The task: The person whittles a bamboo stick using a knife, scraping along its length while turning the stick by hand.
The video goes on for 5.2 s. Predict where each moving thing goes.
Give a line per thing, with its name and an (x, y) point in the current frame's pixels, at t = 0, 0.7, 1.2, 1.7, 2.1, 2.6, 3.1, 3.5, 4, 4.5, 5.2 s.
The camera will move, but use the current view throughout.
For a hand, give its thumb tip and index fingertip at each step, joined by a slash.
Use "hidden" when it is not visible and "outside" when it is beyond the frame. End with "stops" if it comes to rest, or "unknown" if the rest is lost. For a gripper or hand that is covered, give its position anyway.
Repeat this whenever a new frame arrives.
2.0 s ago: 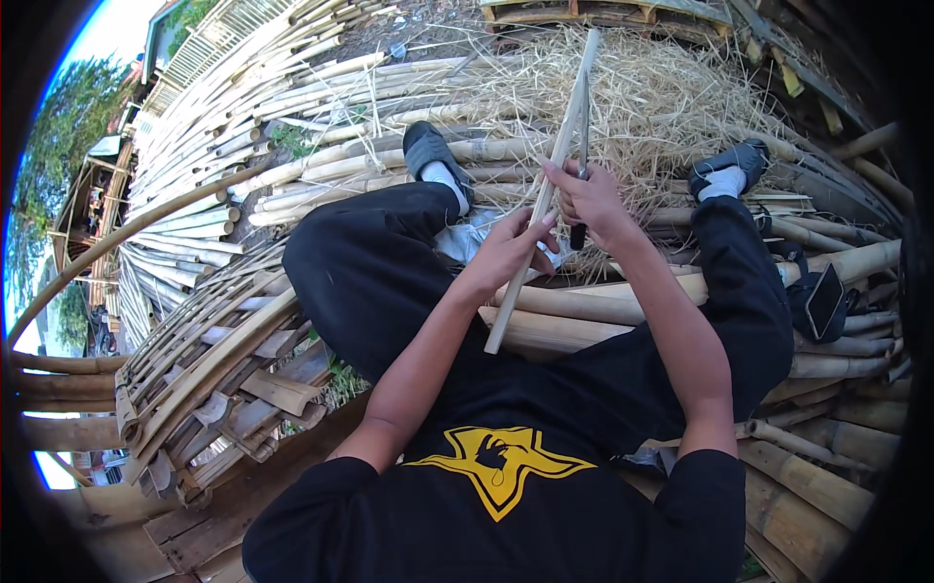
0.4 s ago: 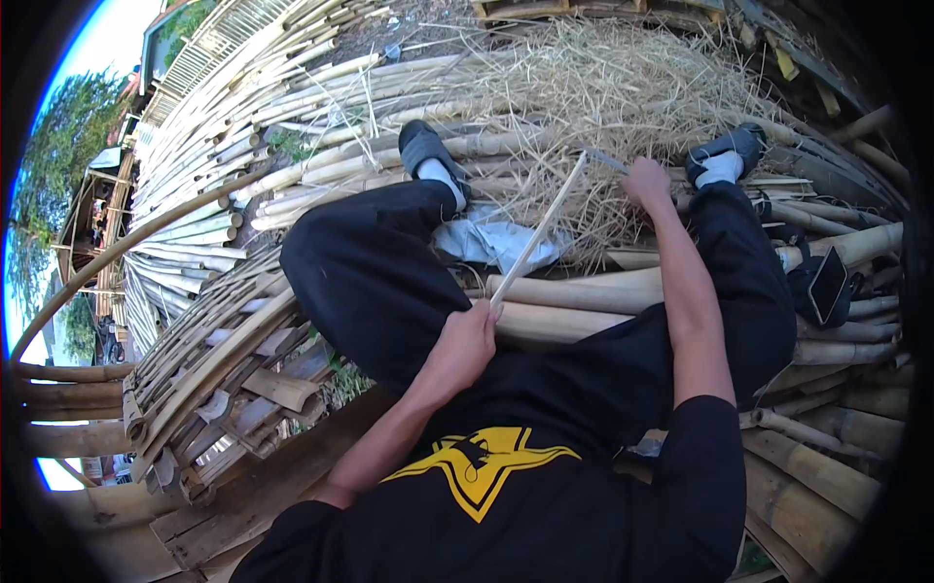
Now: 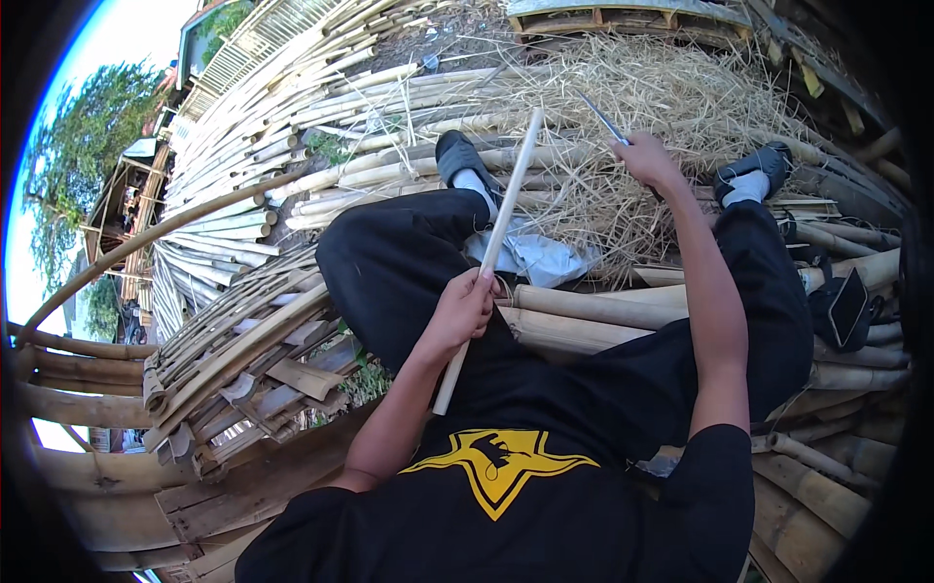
pale bamboo stick: (492, 255) (528, 250) (504, 302) (505, 274) (488, 282) (545, 282) (520, 240) (520, 241) (494, 273) (531, 241) (488, 270)
knife with dark handle: (616, 133) (554, 226) (661, 170) (561, 218) (688, 168) (615, 166) (559, 211) (547, 230) (664, 152) (567, 224) (701, 183)
left hand: (495, 274)/(499, 297) (520, 265)/(514, 283) (497, 316)/(490, 335) (496, 295)/(487, 314) (479, 318)/(473, 341) (529, 296)/(533, 322) (526, 239)/(531, 255) (529, 241)/(528, 253) (500, 275)/(507, 291) (537, 240)/(538, 254) (496, 278)/(497, 292)
right hand: (610, 143)/(628, 164) (571, 236)/(585, 240) (662, 174)/(669, 188) (572, 225)/(588, 236) (679, 163)/(684, 184) (593, 174)/(600, 197) (571, 220)/(589, 230) (562, 237)/(580, 240) (662, 160)/(674, 177) (568, 237)/(594, 247) (688, 182)/(694, 189)

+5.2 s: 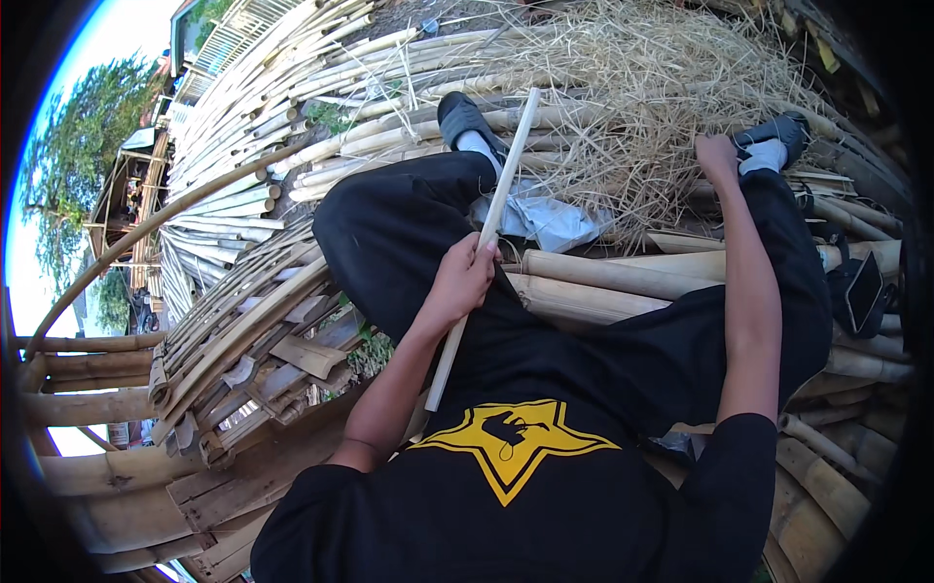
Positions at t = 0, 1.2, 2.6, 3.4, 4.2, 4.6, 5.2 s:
pale bamboo stick: (487, 238) (509, 236) (546, 247) (526, 246) (502, 282) (527, 254) (531, 241)
knife with dark handle: (708, 143) (658, 159) (582, 231) (600, 188) (702, 172) (642, 180) (646, 182)
left hand: (496, 246)/(499, 260) (518, 232)/(518, 249) (536, 265)/(539, 256) (531, 252)/(522, 262) (506, 290)/(495, 303) (532, 253)/(533, 286) (543, 238)/(533, 269)
right hand: (694, 141)/(701, 148) (649, 161)/(663, 164) (600, 247)/(613, 241) (606, 204)/(624, 206) (692, 164)/(701, 167) (624, 178)/(638, 193) (624, 174)/(639, 188)

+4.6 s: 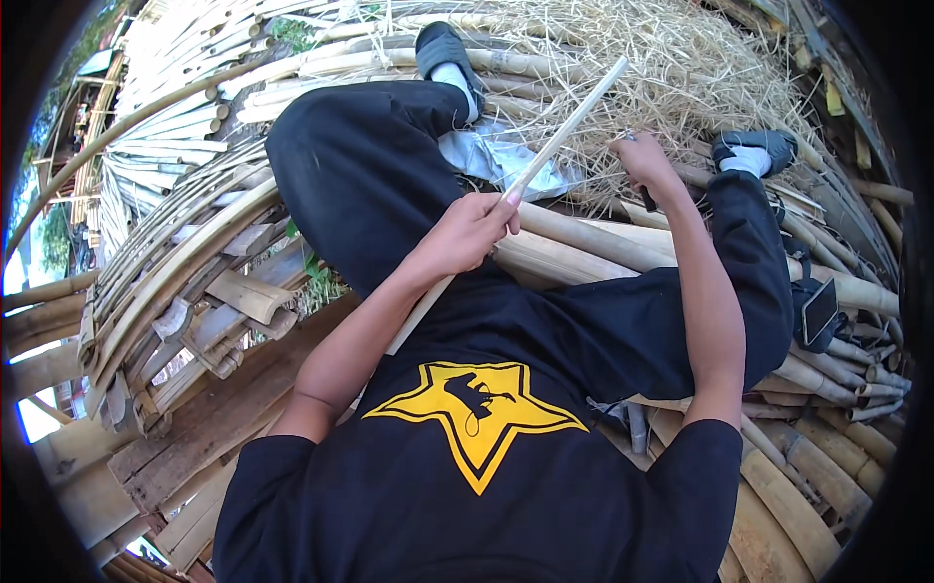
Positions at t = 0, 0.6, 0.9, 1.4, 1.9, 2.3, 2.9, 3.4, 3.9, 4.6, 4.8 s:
pale bamboo stick: (509, 198) (513, 185) (518, 181) (525, 193) (490, 237) (488, 215) (515, 177) (491, 195) (482, 210) (481, 215) (453, 219)
knife with dark handle: (633, 152) (638, 155) (587, 156) (553, 182) (680, 148) (648, 115) (564, 171) (568, 163) (635, 113) (621, 148) (698, 144)
left hand: (517, 198)/(510, 232) (528, 185)/(508, 215) (532, 175)/(513, 199) (529, 198)/(524, 206) (496, 239)/(481, 253) (514, 206)/(496, 231) (506, 188)/(500, 188) (490, 215)/(482, 214) (496, 207)/(479, 226) (494, 211)/(477, 227) (471, 216)/(456, 242)
right hand: (616, 145)/(626, 163) (617, 140)/(630, 158) (583, 159)/(606, 176) (572, 202)/(582, 198) (673, 155)/(683, 157) (631, 103)/(642, 127) (581, 186)/(593, 185) (584, 173)/(590, 172) (624, 127)/(631, 131) (618, 157)/(625, 161) (685, 141)/(693, 149)

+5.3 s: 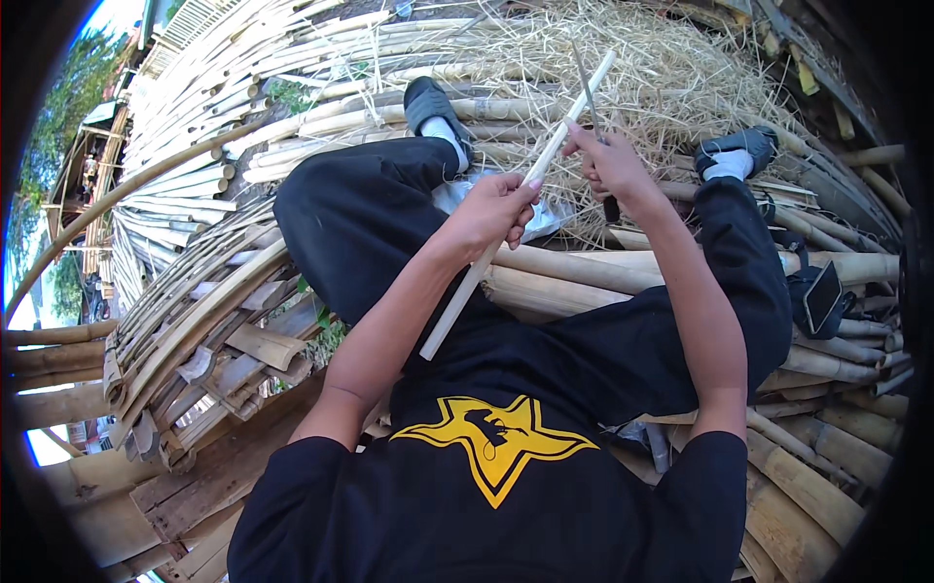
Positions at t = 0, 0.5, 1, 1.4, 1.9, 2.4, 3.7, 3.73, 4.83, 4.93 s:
pale bamboo stick: (521, 194) (575, 194) (577, 178) (564, 178) (551, 202) (543, 191) (508, 245) (506, 250) (491, 269) (493, 276)
knife with dark handle: (597, 128) (640, 130) (631, 128) (602, 139) (592, 150) (589, 149) (658, 164) (674, 159) (609, 165) (650, 163)
left hand: (539, 180)/(535, 204) (589, 188)/(588, 219) (582, 182)/(586, 207) (569, 168)/(578, 193) (560, 160)/(573, 183) (559, 159)/(569, 176) (534, 219)/(537, 232) (527, 228)/(530, 241) (518, 242)/(516, 252) (513, 267)/(511, 280)
right hand: (572, 128)/(577, 158) (611, 120)/(622, 143) (610, 121)/(592, 139) (578, 142)/(590, 174) (573, 149)/(584, 174) (584, 165)/(606, 184) (663, 166)/(675, 171) (671, 169)/(681, 173) (616, 173)/(626, 175) (655, 168)/(664, 171)

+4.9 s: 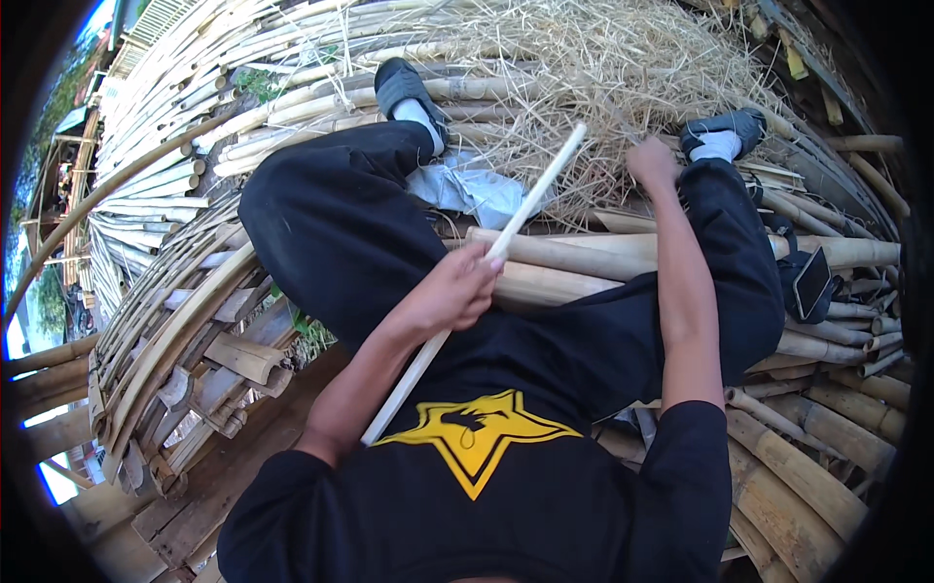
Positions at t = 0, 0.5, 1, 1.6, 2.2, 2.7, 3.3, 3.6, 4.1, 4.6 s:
pale bamboo stick: (479, 271) (476, 225) (477, 236) (459, 241) (457, 266) (453, 240) (471, 239) (419, 255) (460, 231) (441, 257)
knife with dark handle: (639, 149) (555, 153) (525, 192) (543, 154) (619, 151) (525, 171) (515, 200) (671, 153) (499, 189) (632, 131)
left hand: (500, 262)/(497, 275) (506, 196)/(507, 223) (506, 210)/(486, 231) (481, 216)/(473, 246) (469, 256)/(455, 287) (480, 203)/(466, 233) (503, 209)/(486, 234) (446, 238)/(434, 268) (492, 204)/(477, 230) (467, 237)/(453, 266)
right hand: (644, 154)/(653, 157) (566, 170)/(578, 170) (547, 199)/(556, 195) (557, 168)/(565, 167) (619, 158)/(625, 160) (539, 185)/(552, 187) (533, 204)/(542, 200) (648, 147)/(656, 153) (523, 208)/(534, 206) (625, 144)/(634, 147)

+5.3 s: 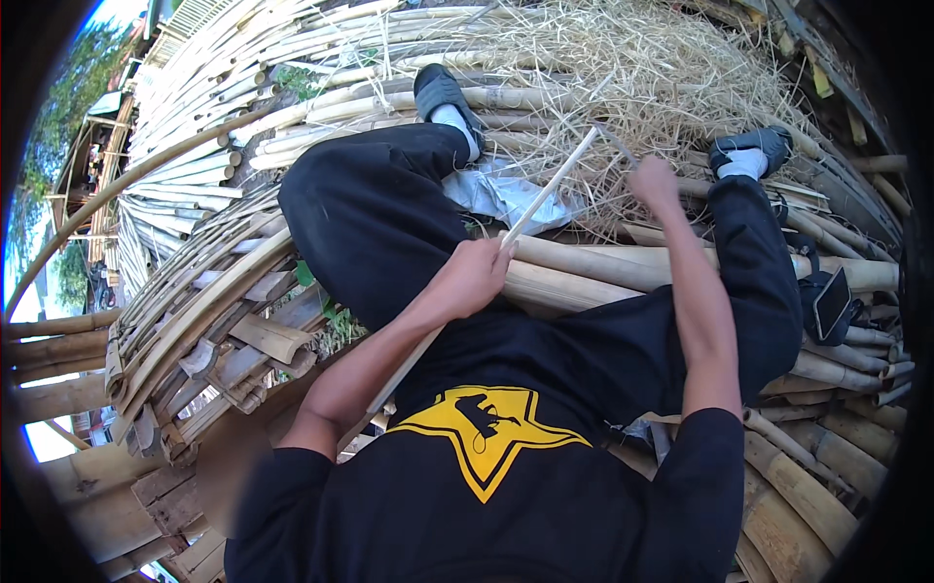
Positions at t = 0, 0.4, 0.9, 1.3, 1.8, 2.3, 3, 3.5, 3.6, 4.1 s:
pale bamboo stick: (489, 264) (474, 231) (469, 262) (461, 281) (469, 255) (457, 289) (452, 263) (459, 275) (461, 264) (472, 248)
knife with dark handle: (625, 153) (550, 173) (599, 159) (601, 155) (529, 187) (586, 164) (556, 148) (662, 102) (634, 101) (555, 169)
left hand: (513, 239)/(496, 257) (503, 209)/(486, 235) (499, 236)/(484, 259) (489, 262)/(476, 288) (495, 232)/(482, 253) (478, 274)/(464, 299) (478, 232)/(470, 259) (480, 261)/(468, 286) (480, 252)/(470, 278) (479, 247)/(467, 277)
right hand: (629, 175)/(637, 176) (565, 188)/(576, 189) (604, 173)/(615, 172) (614, 167)/(626, 162) (554, 205)/(564, 204) (600, 177)/(609, 176) (572, 169)/(586, 170) (660, 124)/(669, 135) (641, 120)/(650, 133) (583, 170)/(596, 175)

